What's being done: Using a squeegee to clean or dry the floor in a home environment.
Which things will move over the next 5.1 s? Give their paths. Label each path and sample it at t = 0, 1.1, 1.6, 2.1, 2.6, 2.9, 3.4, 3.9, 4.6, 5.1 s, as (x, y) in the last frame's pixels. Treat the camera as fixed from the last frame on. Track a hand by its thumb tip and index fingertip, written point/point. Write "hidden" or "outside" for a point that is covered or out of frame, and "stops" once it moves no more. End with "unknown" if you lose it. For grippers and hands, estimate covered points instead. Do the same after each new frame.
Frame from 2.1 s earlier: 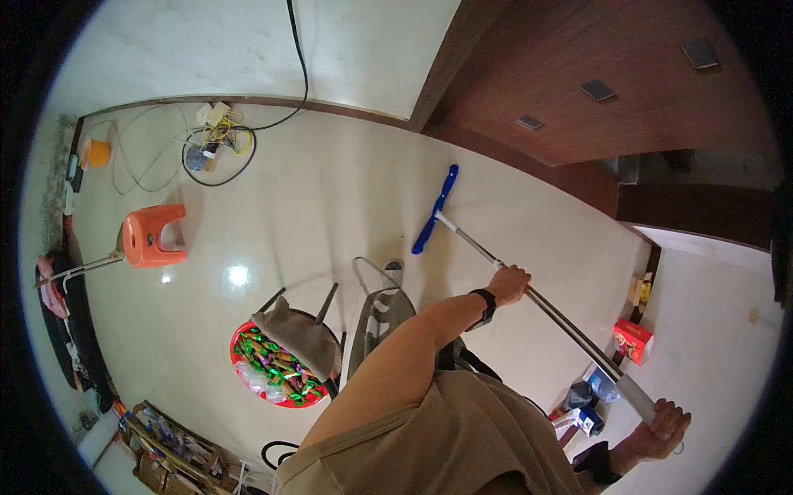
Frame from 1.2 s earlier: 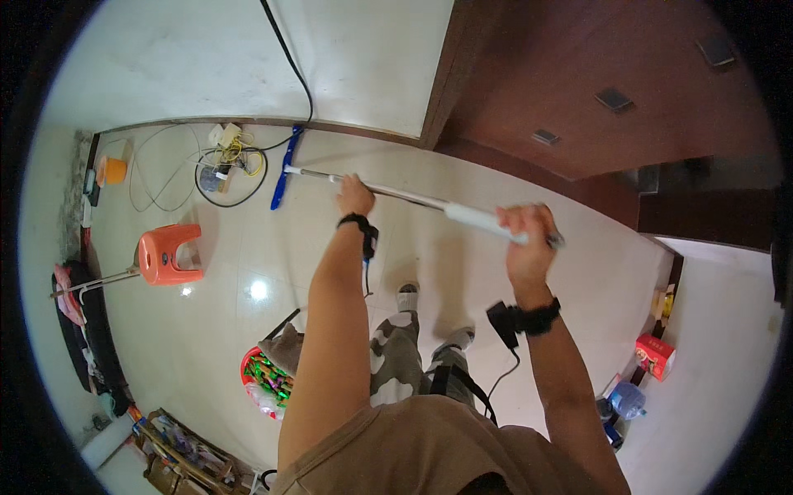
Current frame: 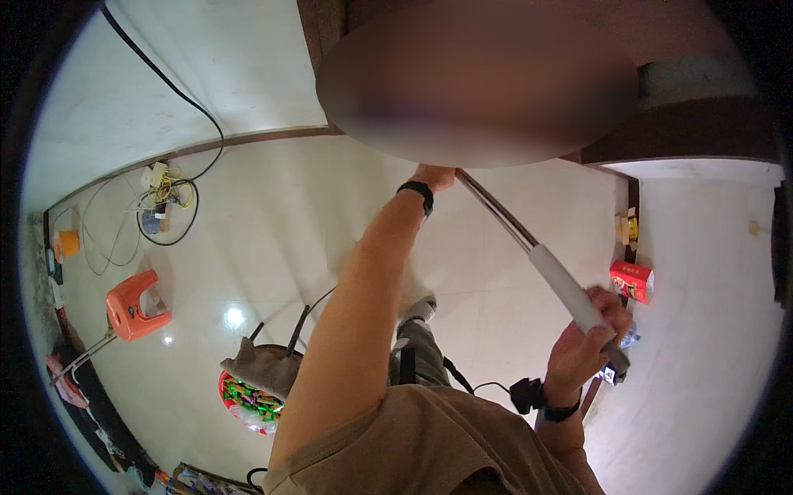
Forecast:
long-handled blue floor squeegee: (473, 186) (495, 261) (430, 278) (214, 293) (206, 290) (252, 268) (389, 298) (518, 353) (406, 340) (545, 384)
left hand: (452, 168)/(453, 167) (489, 266)/(486, 264) (429, 254)/(427, 253) (225, 304)/(219, 304) (221, 286)/(210, 284) (271, 264)/(259, 255) (384, 281)/(379, 272) (502, 326)/(501, 322) (370, 304)/(370, 300) (533, 372)/(531, 370)
right hand: (609, 330)/(610, 309) (668, 400)/(664, 394) (673, 380)/(692, 354) (197, 297)/(195, 285) (209, 285)/(204, 276) (358, 271)/(365, 257) (561, 373)/(577, 364) (635, 432)/(634, 426) (530, 399)/(536, 399) (618, 480)/(618, 479)

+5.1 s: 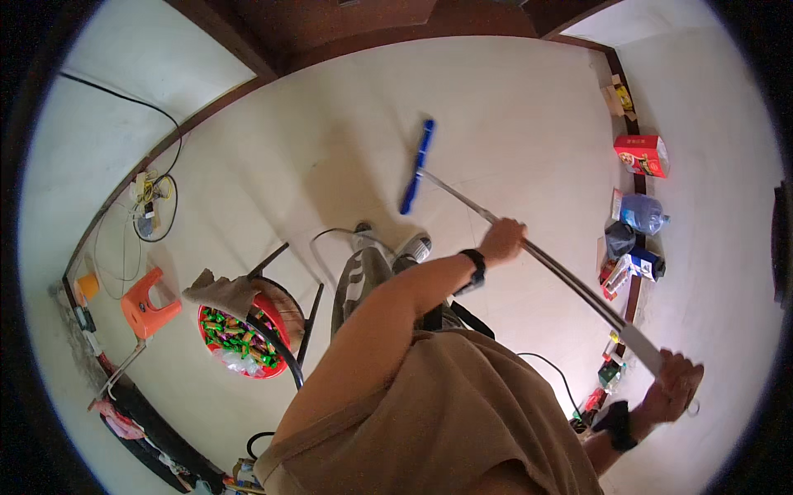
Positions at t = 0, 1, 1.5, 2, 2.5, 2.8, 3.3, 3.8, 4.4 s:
long-handled blue floor squeegee: (532, 249) (369, 22) (356, 18) (468, 79) (449, 15) (473, 12) (511, 30) (520, 66) (517, 48)
left hand: (526, 248)/(524, 247) (358, 48)/(362, 47) (358, 56)/(362, 56) (439, 115)/(446, 113) (427, 44)/(426, 43) (449, 55)/(451, 55) (477, 64)/(479, 63) (496, 114)/(493, 112) (487, 71)/(486, 71)
right hand: (678, 390)/(677, 388) (452, 8)/outside outside (687, 111)/(669, 158) (544, 24)/(548, 29) (606, 18)/(612, 32) (667, 37)/(649, 65) (687, 137)/(682, 156) (636, 82)/(633, 106)

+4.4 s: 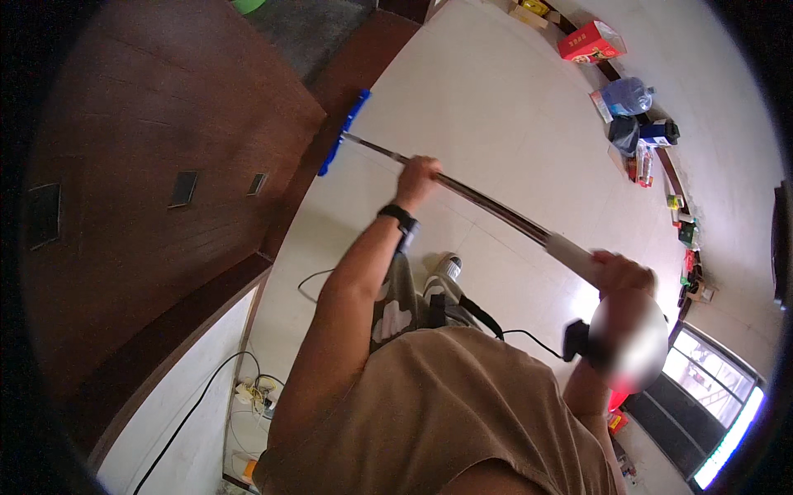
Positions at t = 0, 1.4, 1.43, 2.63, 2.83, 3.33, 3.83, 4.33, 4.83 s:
long-handled blue floor squeegee: (449, 182) (503, 254) (513, 257) (421, 334) (467, 323) (600, 311) (629, 336) (613, 253) (496, 170)
left hand: (427, 167)/(427, 169) (478, 231)/(477, 230) (490, 235)/(488, 234) (398, 302)/(398, 296) (441, 285)/(442, 281) (586, 299)/(586, 299) (608, 316)/(607, 313) (560, 220)/(559, 218) (445, 166)/(443, 163)
right hand: (602, 295)/(603, 296) (641, 342)/(640, 337) (647, 346)/(646, 341) (554, 373)/(563, 364) (614, 360)/(616, 356) (683, 389)/(683, 390) (689, 399)/(684, 403) (715, 332)/(710, 324) (645, 193)/(650, 195)

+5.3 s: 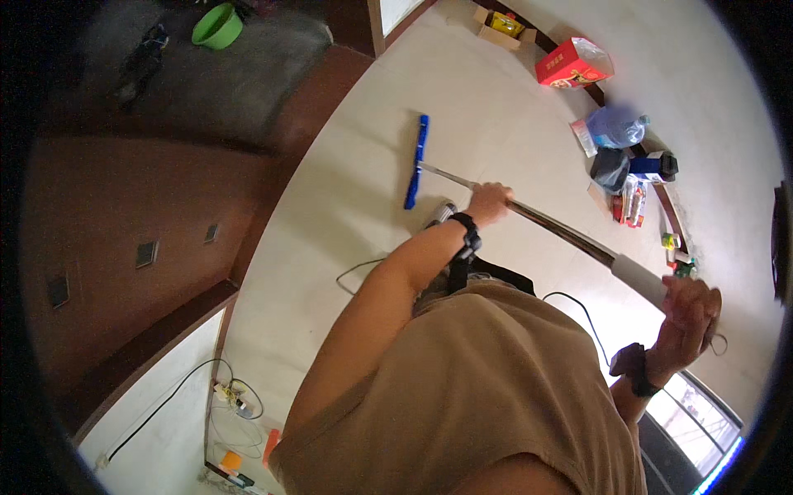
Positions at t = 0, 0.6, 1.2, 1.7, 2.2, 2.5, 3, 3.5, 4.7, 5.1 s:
long-handled blue floor squeegee: (520, 209) (388, 95) (304, 69) (416, 51) (429, 61) (502, 84) (575, 112) outside (573, 59) (577, 98)
left hand: (508, 208)/(509, 207) (365, 111)/(368, 108) (317, 105)/(319, 102) (422, 92)/(428, 91) (413, 101)/(414, 99) (488, 122)/(488, 122) (536, 134)/(539, 135) (492, 18)/(495, 17) (541, 86)/(539, 87) (544, 115)/(544, 117)
right hand: (697, 309)/(692, 321) (567, 44)/(580, 52) outside (574, 8)/(582, 18) (574, 29)/(586, 45) (676, 119)/(675, 132) (717, 172)/(713, 191) outside/(601, 3) (700, 102)/(695, 119) (664, 178)/(660, 182)

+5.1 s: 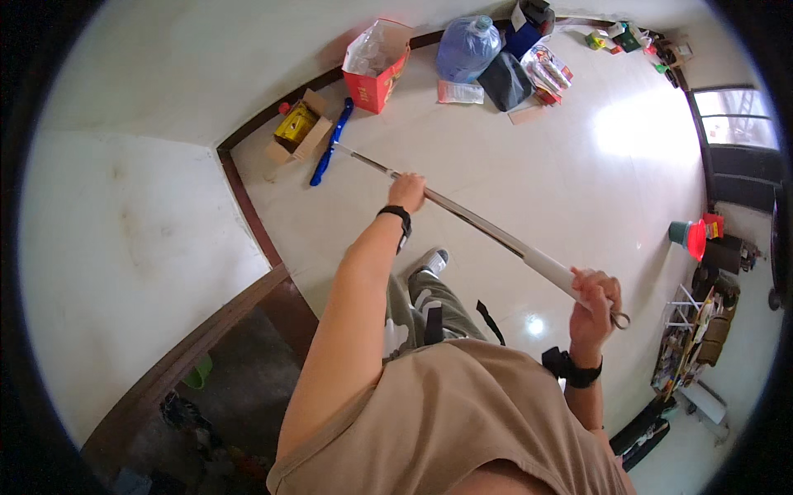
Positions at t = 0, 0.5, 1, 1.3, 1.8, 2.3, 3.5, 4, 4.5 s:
long-handled blue floor squeegee: (436, 198) (517, 265) (373, 270) (430, 262) (611, 294) (610, 253) (573, 174) (604, 227) (578, 197)
left hand: (425, 195)/(426, 195) (495, 252)/(497, 249) (363, 258)/(357, 259) (413, 247)/(409, 247) (582, 281)/(582, 280) (556, 227)/(558, 227) (532, 167)/(533, 167) (563, 229)/(563, 229) (538, 194)/(539, 195)
right hand: (602, 298)/(599, 304) (674, 364)/(671, 367) (510, 304)/(525, 305) (603, 309)/(608, 312) (694, 384)/(690, 386) (700, 335)/(698, 335) (672, 269)/(669, 276) (717, 310)/(713, 317) (678, 293)/(675, 300)

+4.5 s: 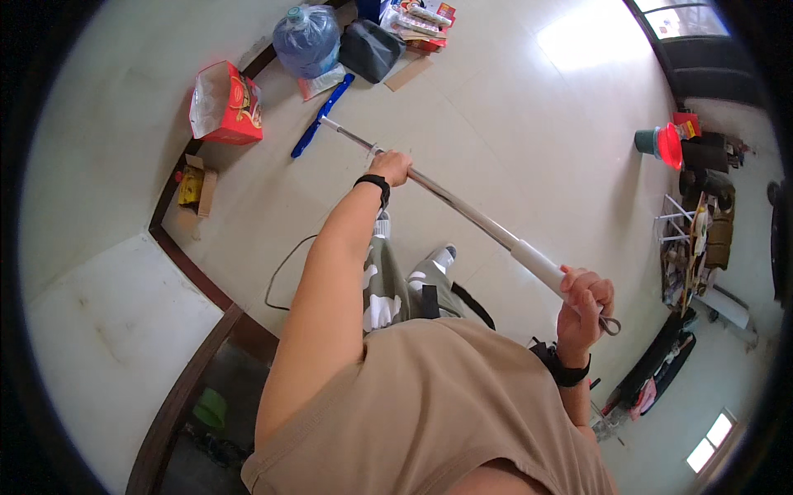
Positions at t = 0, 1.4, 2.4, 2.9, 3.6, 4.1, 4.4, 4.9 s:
long-handled blue floor squeegee: (419, 178) (367, 265) (598, 238) (460, 315) (580, 242) (534, 236) (447, 240) (396, 239)
left hand: (403, 175)/(406, 175) (352, 248)/(352, 247) (568, 221)/(568, 217) (421, 296)/(419, 295) (553, 220)/(554, 218) (490, 212)/(491, 209) (418, 215)/(417, 213) (388, 211)/(386, 212)
right hand: (590, 296)/(588, 305) (522, 292)/(537, 290) (716, 289)/(714, 289) (595, 319)/(601, 313) (713, 298)/(713, 292) (686, 281)/(677, 275) (623, 284)/(615, 284) (601, 293)/(598, 296)

